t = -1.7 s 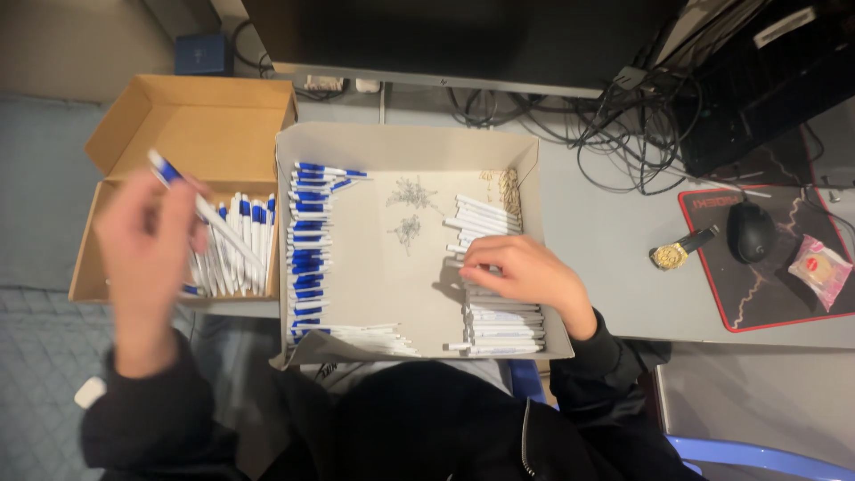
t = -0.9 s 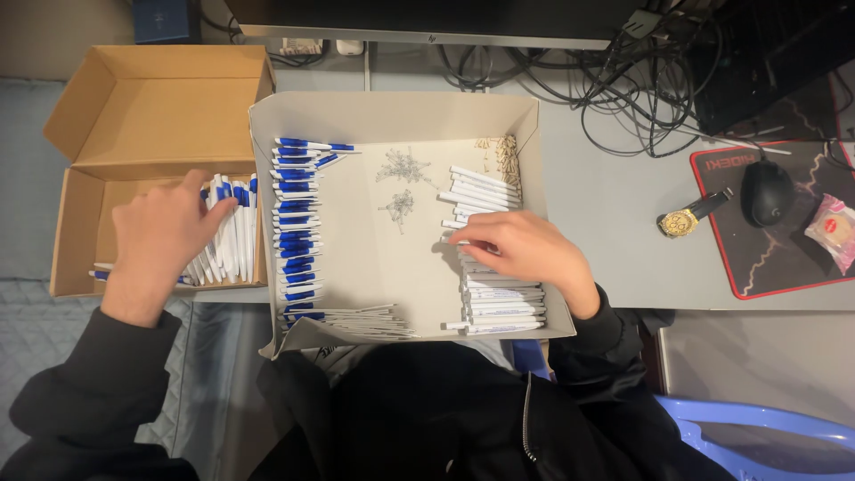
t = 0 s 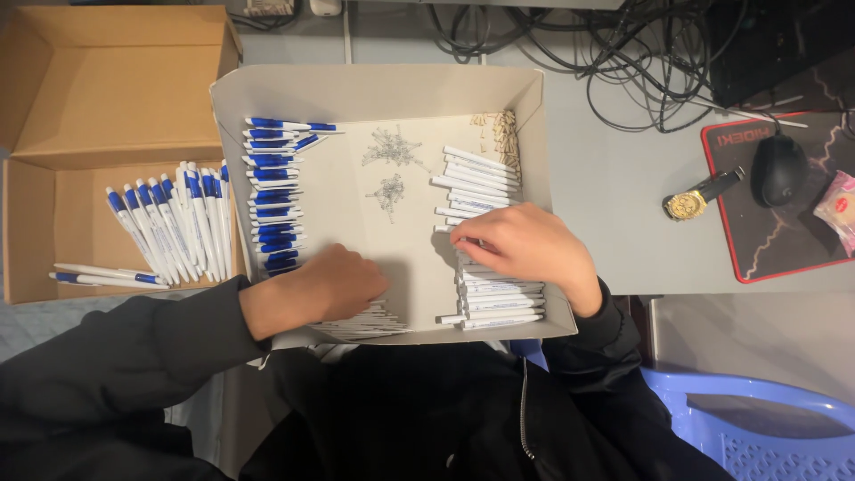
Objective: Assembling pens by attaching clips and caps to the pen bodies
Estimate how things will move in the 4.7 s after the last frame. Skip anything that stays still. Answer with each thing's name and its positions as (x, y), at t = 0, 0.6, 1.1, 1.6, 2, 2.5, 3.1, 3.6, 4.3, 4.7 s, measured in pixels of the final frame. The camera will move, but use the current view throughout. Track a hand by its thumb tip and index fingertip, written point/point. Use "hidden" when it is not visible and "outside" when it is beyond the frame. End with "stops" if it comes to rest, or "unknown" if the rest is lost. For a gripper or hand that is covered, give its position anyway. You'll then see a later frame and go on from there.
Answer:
thin white ink refill: hidden hidden (374, 187) (370, 180) (367, 175) (399, 220) (380, 226) (387, 246) (398, 256) (398, 256)
small metal spring: hidden hidden hidden hidden hidden (434, 212) (432, 230) (431, 241) (422, 251) (423, 251)
left hand: (365, 301)/(359, 297) (371, 297)/(369, 289) (362, 203)/(364, 186) (356, 193)/(357, 179) (359, 180)/(349, 175) (421, 228)/(427, 223) (371, 234)/(392, 223) (373, 252)/(397, 246) (383, 262)/(404, 257) (384, 263)/(403, 258)
right hand: (463, 241)/(458, 244) (461, 242)/(467, 247) (463, 242)/(468, 248) (462, 243)/(459, 246) (457, 242)/(455, 247) (439, 225)/(447, 229) (453, 225)/(452, 226) (446, 240)/(447, 242) (439, 248)/(440, 251) (440, 248)/(439, 252)

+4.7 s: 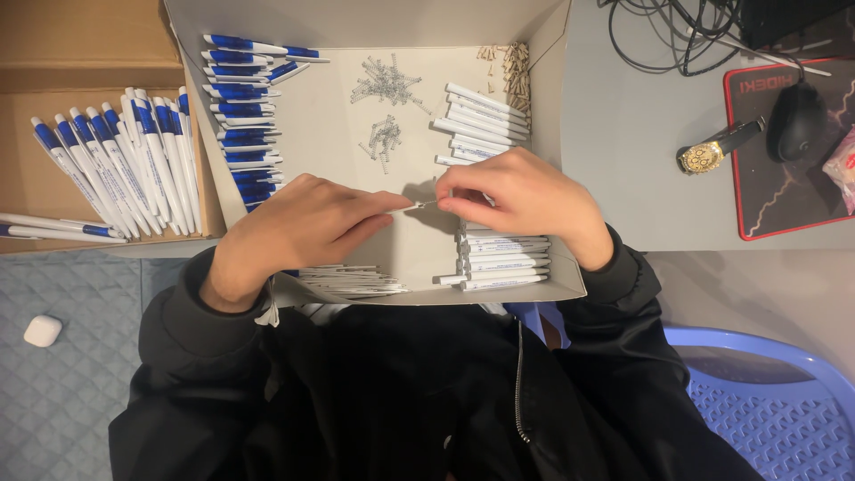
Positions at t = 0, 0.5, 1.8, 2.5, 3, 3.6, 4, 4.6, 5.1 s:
thin white ink refill: (398, 208) (397, 209) (396, 214) (398, 213) (382, 184) (376, 183) (381, 189) (400, 191) hidden
small metal spring: (427, 203) (426, 203) (415, 210) (417, 209) (402, 175) (403, 178) hidden hidden hidden
white pen barrel: hidden hidden hidden (459, 184) (444, 177) (443, 177) (445, 186) (431, 191) (420, 192)
left hand: (382, 215)/(402, 211) (379, 216)/(401, 212) (389, 221)/(388, 214) (390, 222)/(390, 218) (374, 193)/(376, 191) (374, 184)/(380, 192) (384, 205)/(405, 165) (388, 210)/(415, 170) (390, 205)/(407, 191)
right hand: (447, 200)/(445, 204) (446, 198)/(445, 203) (463, 196)/(453, 197) (456, 218)/(438, 200) (450, 222)/(416, 196) (453, 219)/(415, 194) (452, 228)/(417, 203) (454, 228)/(420, 208) (450, 232)/(411, 210)

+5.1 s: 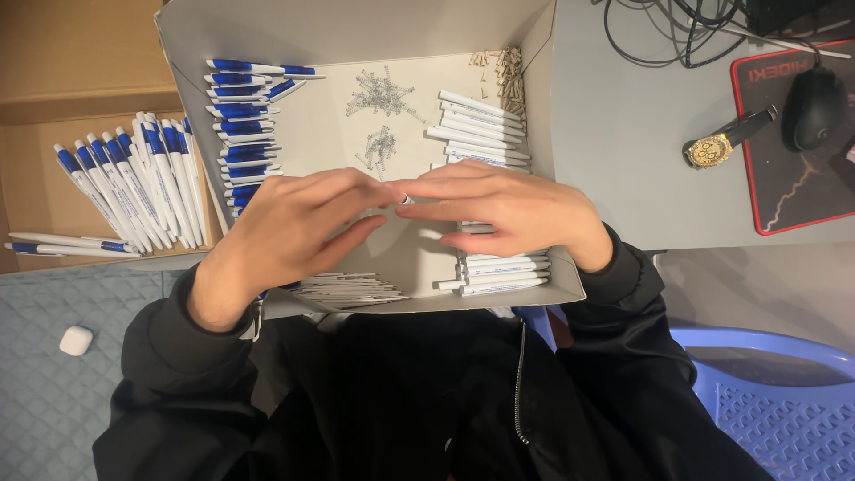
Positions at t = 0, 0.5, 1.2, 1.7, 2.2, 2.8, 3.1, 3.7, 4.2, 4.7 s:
white pen barrel: (406, 200) (399, 208) (382, 204) hidden hidden (402, 198) (403, 194) (399, 196) (405, 195) (406, 197)
small cream plastic pen insert: hidden hidden hidden hidden (440, 105) (418, 168) (418, 165) (425, 152) (416, 176) (418, 179)
left hand: (377, 213)/(392, 200) (381, 213)/(386, 214) (374, 208)/(410, 200) (368, 211)/(411, 200) (371, 216)/(410, 200) (378, 224)/(402, 183) (379, 223)/(403, 182) (373, 220)/(398, 182) (385, 226)/(404, 176) (387, 229)/(406, 177)
right hand: (438, 238)/(398, 218) (444, 239)/(405, 217) (498, 74)/(496, 91) (515, 48)/(511, 76) (462, 88)/(482, 94) (440, 162)/(439, 172) (432, 153)/(465, 174) (429, 150)/(432, 159) (421, 158)/(392, 155) (418, 185)/(410, 177)

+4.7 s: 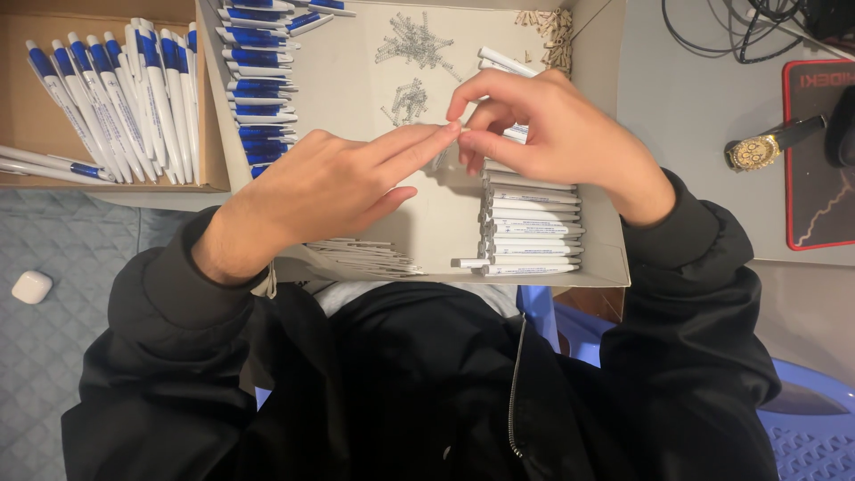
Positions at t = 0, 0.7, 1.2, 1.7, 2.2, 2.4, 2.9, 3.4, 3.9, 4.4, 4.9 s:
left hand: (411, 190)/(445, 129) (412, 205)/(443, 164) (411, 205)/(437, 155) (411, 201)/(436, 156) (408, 199)/(433, 155) (407, 199)/(431, 157) (406, 201)/(423, 167) (405, 195)/(423, 156) (408, 199)/(433, 154) stops
right hand: (461, 137)/(453, 125) (456, 148)/(450, 141) (463, 132)/(457, 140) (460, 141)/(448, 143) (462, 138)/(448, 128) (460, 142)/(439, 129) (458, 149)/(423, 141) (451, 144)/(417, 131) (452, 135)/(421, 126) (459, 122)/(445, 127) (458, 128)/(439, 135)

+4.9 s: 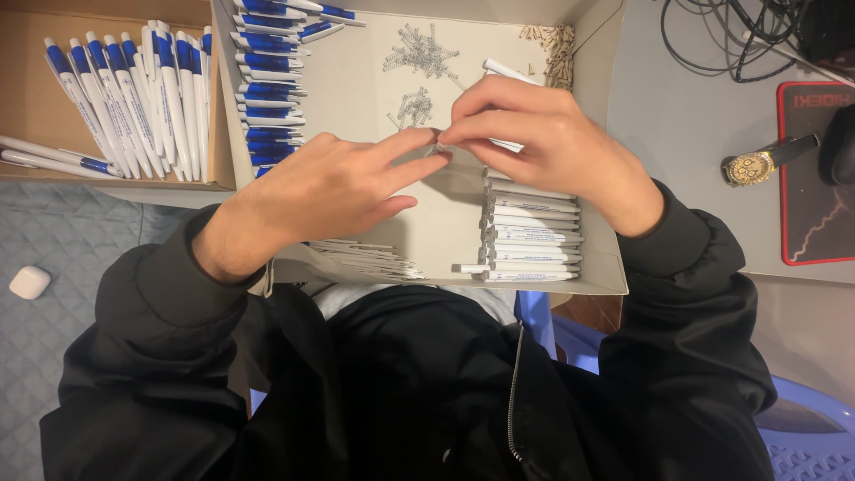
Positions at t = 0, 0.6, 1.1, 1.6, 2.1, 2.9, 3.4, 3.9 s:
white pen barrel: (433, 148) (438, 148) (439, 155) (450, 161) (466, 110) (465, 100) (491, 141) (493, 183)
blue and white pen cap with clip: hidden hidden hidden hidden (361, 13) (430, 91) (424, 139) (427, 182)
left hand: (410, 202)/(437, 159) (398, 196)/(422, 159) (318, 27)/(319, 22) (340, 9)/(333, 9) outside/(329, 8) (427, 97)/(441, 92) (437, 153)/(444, 148) (448, 193)/(463, 175)
right hand: (462, 133)/(444, 140) (455, 148)/(429, 139) (457, 159)/(440, 151) (458, 171)/(430, 160) (463, 119)/(460, 116) (467, 110)/(449, 103) (468, 151)/(446, 122) (473, 194)/(458, 164)

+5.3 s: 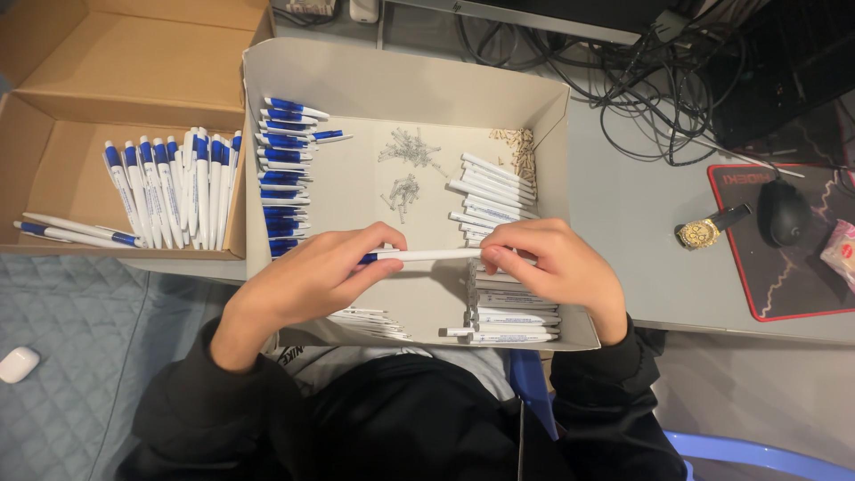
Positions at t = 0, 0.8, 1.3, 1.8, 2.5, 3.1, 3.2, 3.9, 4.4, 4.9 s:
blue and white pen cap with clip: (375, 257) (375, 258) (379, 256) (382, 254) (386, 258) (385, 264) (384, 265) (401, 264) (385, 270) (394, 267)
left hand: (390, 266)/(398, 254) (399, 272)/(406, 255) (394, 263)/(403, 256) (399, 262)/(404, 260) (398, 267)/(405, 260) (406, 280)/(412, 254) (402, 279)/(410, 254) (403, 265)/(409, 269) (407, 284)/(410, 260) (407, 276)/(410, 269)
right hand: (488, 247)/(481, 267) (481, 246)/(482, 269) (483, 249)/(473, 251) (482, 248)/(470, 257) (488, 248)/(480, 256) (494, 251)/(486, 259) (493, 252)/(486, 262) (493, 258)/(485, 261) (490, 257)/(487, 274) (491, 265)/(480, 256)

